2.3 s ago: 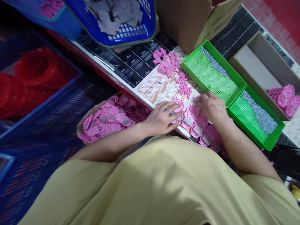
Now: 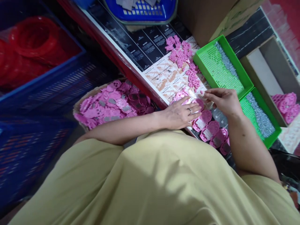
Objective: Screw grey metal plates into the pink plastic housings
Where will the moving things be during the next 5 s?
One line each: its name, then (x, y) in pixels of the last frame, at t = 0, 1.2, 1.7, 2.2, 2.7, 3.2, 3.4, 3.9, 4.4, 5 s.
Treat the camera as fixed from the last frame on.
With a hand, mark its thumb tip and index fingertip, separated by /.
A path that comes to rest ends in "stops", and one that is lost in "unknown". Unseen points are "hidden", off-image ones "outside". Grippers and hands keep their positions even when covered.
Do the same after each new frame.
left hand: (191, 123)/(199, 116) (186, 121)/(192, 117) (187, 121)/(194, 116) (193, 129)/(201, 125) (195, 128)/(201, 125) (196, 120)/(198, 117) (193, 87)/(192, 87) (194, 81)/(193, 82) (204, 140)/(209, 136) (203, 140)/(208, 136)
right hand: (203, 94)/(202, 93) (192, 101)/(197, 96) (203, 92)/(201, 91) (207, 107)/(208, 110) (200, 107)/(206, 107) (195, 90)/(196, 93) (197, 91)/(198, 92) (224, 117)/(223, 116) (212, 118)/(211, 118) (215, 106)/(214, 107)

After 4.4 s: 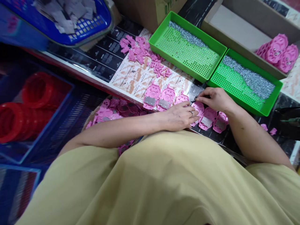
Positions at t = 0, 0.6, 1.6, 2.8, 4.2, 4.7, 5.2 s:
left hand: (193, 125)/(197, 119) (193, 125)/(198, 120) (170, 71)/(169, 73) (206, 116)/(207, 119) (213, 131)/(221, 129) stops
right hand: (195, 99)/(196, 100) (190, 86)/(192, 87) (204, 88)/(202, 88) (214, 100)/(215, 102) (217, 108)/(219, 109) (231, 107)/(230, 109) (253, 122)/(254, 114)

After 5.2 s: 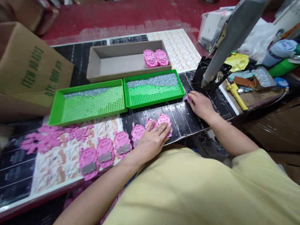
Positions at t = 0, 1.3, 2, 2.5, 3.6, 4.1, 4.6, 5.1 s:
small pink plastic clip: hidden (184, 114) (175, 120) (162, 119) (154, 131) (149, 123) (148, 123) (147, 126)
left hand: (168, 136)/(172, 128) (170, 137)/(173, 129) (169, 137)/(173, 130) (169, 136)/(173, 130) (157, 128)/(167, 130) (148, 145)/(151, 136) (154, 141)/(158, 135) (153, 141)/(158, 135)
right hand: (188, 101)/(186, 95) (185, 116)/(184, 115) (177, 121)/(176, 120) (165, 121)/(165, 119) (156, 134)/(156, 128) (153, 123)/(153, 122) (152, 121)/(153, 121) (151, 127)/(153, 122)

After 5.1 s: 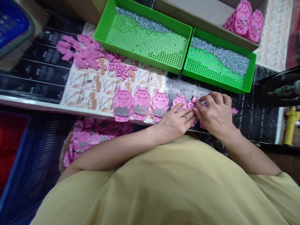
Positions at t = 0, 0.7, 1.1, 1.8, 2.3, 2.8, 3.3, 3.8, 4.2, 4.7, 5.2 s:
small pink plastic clip: (234, 111) (236, 111) (191, 127) (184, 108) (177, 101) hidden hidden hidden hidden hidden hidden
small pink plastic clip: hidden hidden hidden hidden hidden hidden hidden (154, 90) (163, 95) (161, 96) (160, 98)
left hand: (192, 121)/(196, 117) (194, 124)/(197, 118) (193, 124)/(190, 126) (176, 123)/(177, 122) (177, 120)/(180, 114) (178, 120)/(179, 113) (93, 65)/(100, 66) (153, 95)/(154, 89) (150, 105)/(155, 96) (161, 117)/(163, 112) (148, 106)/(151, 102)
right hand: (195, 105)/(197, 102) (231, 110)/(232, 110) (194, 120)/(192, 116) (188, 108)/(185, 104) (184, 101)/(182, 98) (179, 103)/(183, 100) (181, 87)/(186, 86) (152, 96)/(152, 88) (164, 96)/(162, 96) (164, 97)/(164, 97) (161, 102)/(162, 97)

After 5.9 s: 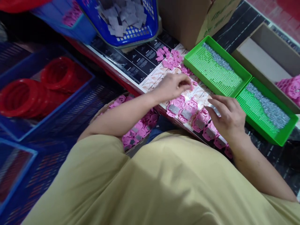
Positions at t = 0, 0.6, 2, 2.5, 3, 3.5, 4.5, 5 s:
small pink plastic clip: (192, 86) (192, 101) hidden hidden hidden hidden hidden hidden
small pink plastic clip: hidden hidden (186, 87) (188, 91) (180, 95) (180, 97) hidden hidden
left hand: (187, 85)/(188, 85) (183, 118)/(187, 114) (186, 88)/(186, 92) (183, 94)/(187, 92) (173, 116)/(176, 108) (172, 115)/(177, 109) (180, 118)/(184, 109) (183, 123)/(190, 108)
right hand: (207, 107)/(206, 102) (195, 104)/(193, 102) (200, 100)/(194, 91) (191, 96)/(189, 92) (183, 98)/(180, 96) (181, 101)/(182, 101) unknown

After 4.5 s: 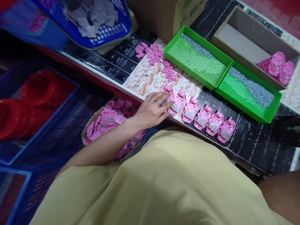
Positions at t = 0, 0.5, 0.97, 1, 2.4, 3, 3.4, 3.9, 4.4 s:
grey electric screwdriver: hidden hidden (299, 11) (295, 10) (252, 15) (243, 34) (247, 17) outside (262, 6)
pink housing with grey plate: (167, 96) (167, 96) (167, 96) (167, 96) (178, 86) (178, 86) (178, 86) (177, 87) (176, 76)
left hand: (169, 113)/(173, 103) (174, 117)/(179, 102) (182, 120)/(189, 109) (183, 121)/(190, 109) (188, 98)/(189, 89) (188, 99)/(190, 90) (189, 100)/(189, 90) (188, 100)/(190, 88) (185, 76)/(189, 71)

